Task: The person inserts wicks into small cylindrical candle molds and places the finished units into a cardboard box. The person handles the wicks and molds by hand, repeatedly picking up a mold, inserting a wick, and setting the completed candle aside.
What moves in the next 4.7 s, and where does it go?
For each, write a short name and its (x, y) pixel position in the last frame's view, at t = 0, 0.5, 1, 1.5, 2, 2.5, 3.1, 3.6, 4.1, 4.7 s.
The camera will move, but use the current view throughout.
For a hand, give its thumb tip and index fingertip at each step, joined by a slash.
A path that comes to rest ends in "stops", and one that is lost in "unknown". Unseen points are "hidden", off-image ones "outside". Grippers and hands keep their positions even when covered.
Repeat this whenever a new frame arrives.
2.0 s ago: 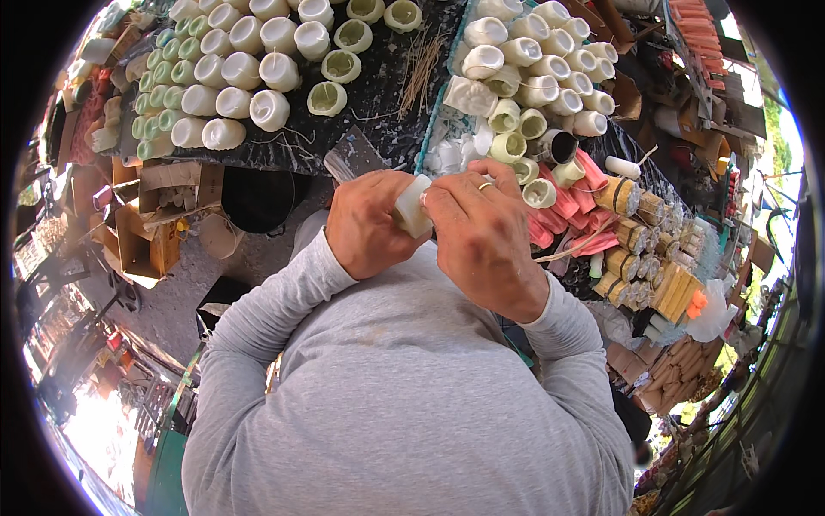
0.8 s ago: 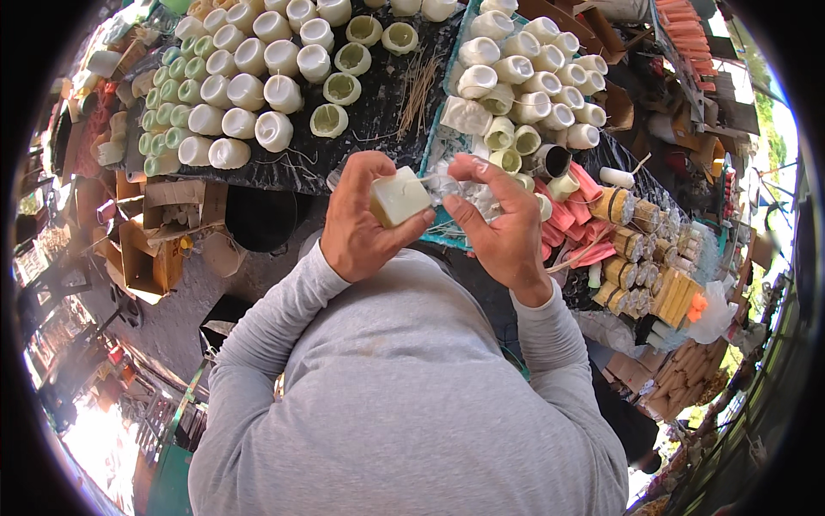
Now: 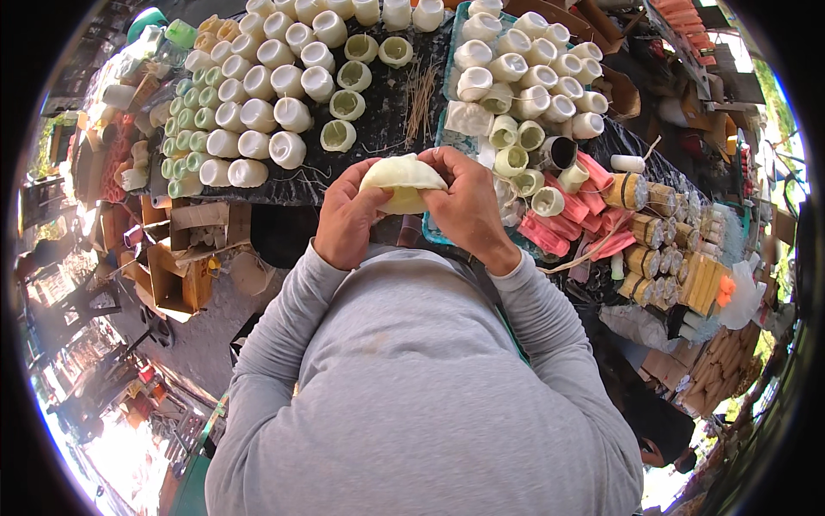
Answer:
pale green flexible candle mold: (402, 183) (399, 182) (395, 187) (426, 227) (405, 223) (399, 199) (379, 191) stops
white wick string: hidden hidden hidden (428, 149) (407, 151) (407, 138) hidden hidden hidden hidden
left hand: (382, 188)/(387, 161) (385, 184)/(386, 152) (385, 204)/(382, 157) (401, 251)/(401, 190) (387, 239)/(392, 179) (382, 214)/(396, 156) (377, 194)/(376, 159) (381, 198)/(375, 165) (374, 193)/(376, 162) (377, 201)/(380, 163)
right hand: (422, 181)/(417, 165) (416, 180)/(416, 161) (416, 185)/(413, 157) (413, 230)/(443, 190) (407, 228)/(415, 181) (419, 200)/(408, 168) (405, 190)/(401, 179) (407, 199)/(404, 189) (401, 199)/(393, 182) (401, 195)/(398, 184)

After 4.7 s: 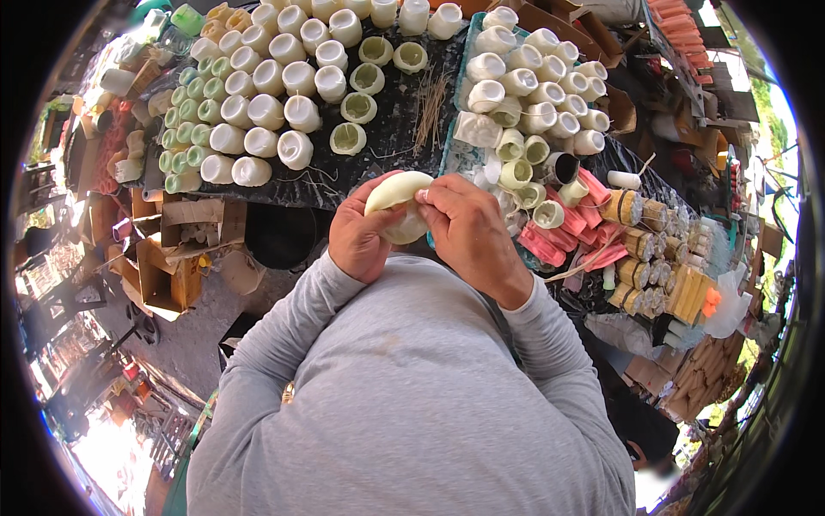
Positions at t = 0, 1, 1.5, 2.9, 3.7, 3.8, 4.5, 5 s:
pale green flexible candle mold: (400, 205) (381, 198) (389, 226) (395, 219) (399, 214) (399, 214) (401, 215) (402, 225)
left hand: (397, 210)/(400, 172) (386, 210)/(375, 158) (387, 237)/(393, 173) (402, 229)/(403, 191) (396, 221)/(396, 184) (396, 223)/(396, 184) (399, 217)/(397, 187) (412, 227)/(401, 201)
right hand: (426, 207)/(423, 196) (408, 205)/(406, 198) (413, 233)/(419, 198) (416, 223)/(412, 205) (417, 219)/(413, 204) (417, 220)/(414, 204) (418, 220)/(422, 210) (415, 229)/(412, 208)

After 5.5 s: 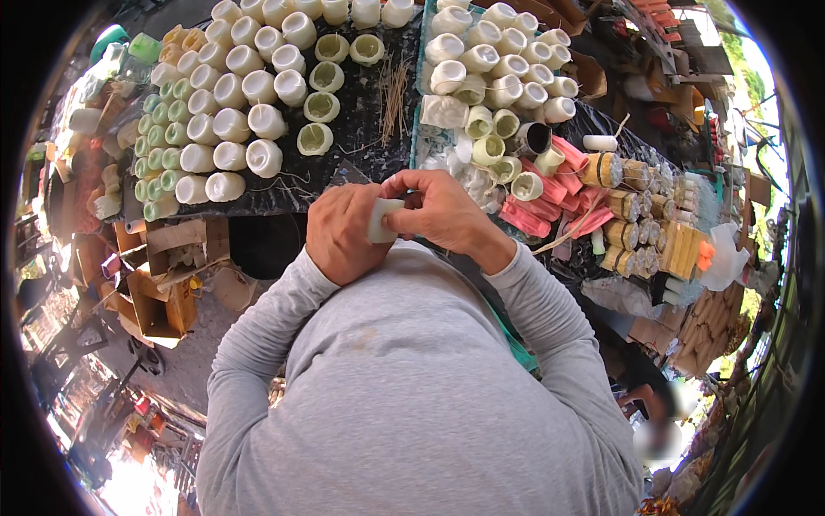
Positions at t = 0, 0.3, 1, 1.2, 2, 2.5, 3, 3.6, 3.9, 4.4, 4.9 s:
pale green flexible candle mold: (383, 221) (381, 212) (407, 202) (408, 202) (415, 199) (409, 202) (409, 202) (399, 210) (403, 202) (404, 196) (382, 190)
white wick string: hidden hidden hidden hidden (425, 144) (419, 151) hidden hidden hidden (390, 150) hidden
left hand: (388, 220)/(380, 198) (380, 220)/(382, 192) (393, 234)/(396, 181) (391, 215)/(405, 177) (397, 199)/(407, 181) (390, 192)/(407, 179) (392, 191)/(410, 178) (387, 199)/(398, 188) (400, 194)/(410, 184) (398, 212)/(381, 155) (395, 199)/(366, 145)
right hand: (387, 222)/(381, 206) (364, 218)/(377, 203) (401, 176)/(401, 187) (403, 172)/(401, 190) (421, 204)/(422, 194) (426, 209)/(424, 191) (427, 205)/(427, 196) (416, 215)/(420, 212) (415, 210)/(421, 199) (426, 225)/(431, 213) (423, 232)/(422, 226)

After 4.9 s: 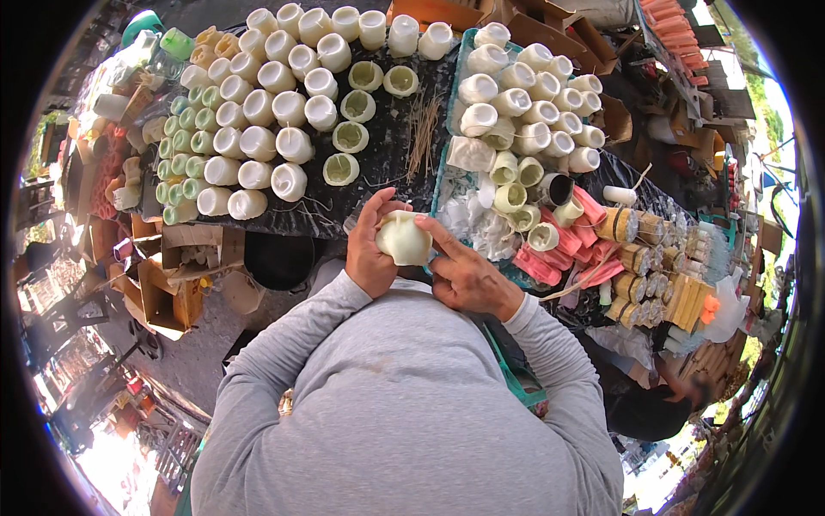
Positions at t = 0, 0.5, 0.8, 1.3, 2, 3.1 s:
pale green flexible candle mold: (404, 239) (393, 198) (400, 195) (390, 167) (359, 198) (399, 107)
left hand: (415, 245)/(392, 189) (405, 209)/(377, 168) (401, 205)/(381, 162) (367, 156)/(391, 160) (361, 210)/(359, 188) (353, 213)/(351, 189)
right hand: (438, 281)/(438, 276) (401, 222)/(409, 194) (407, 204)/(410, 187) (397, 198)/(412, 147) (404, 153)/(406, 139) (775, 243)/(771, 148)

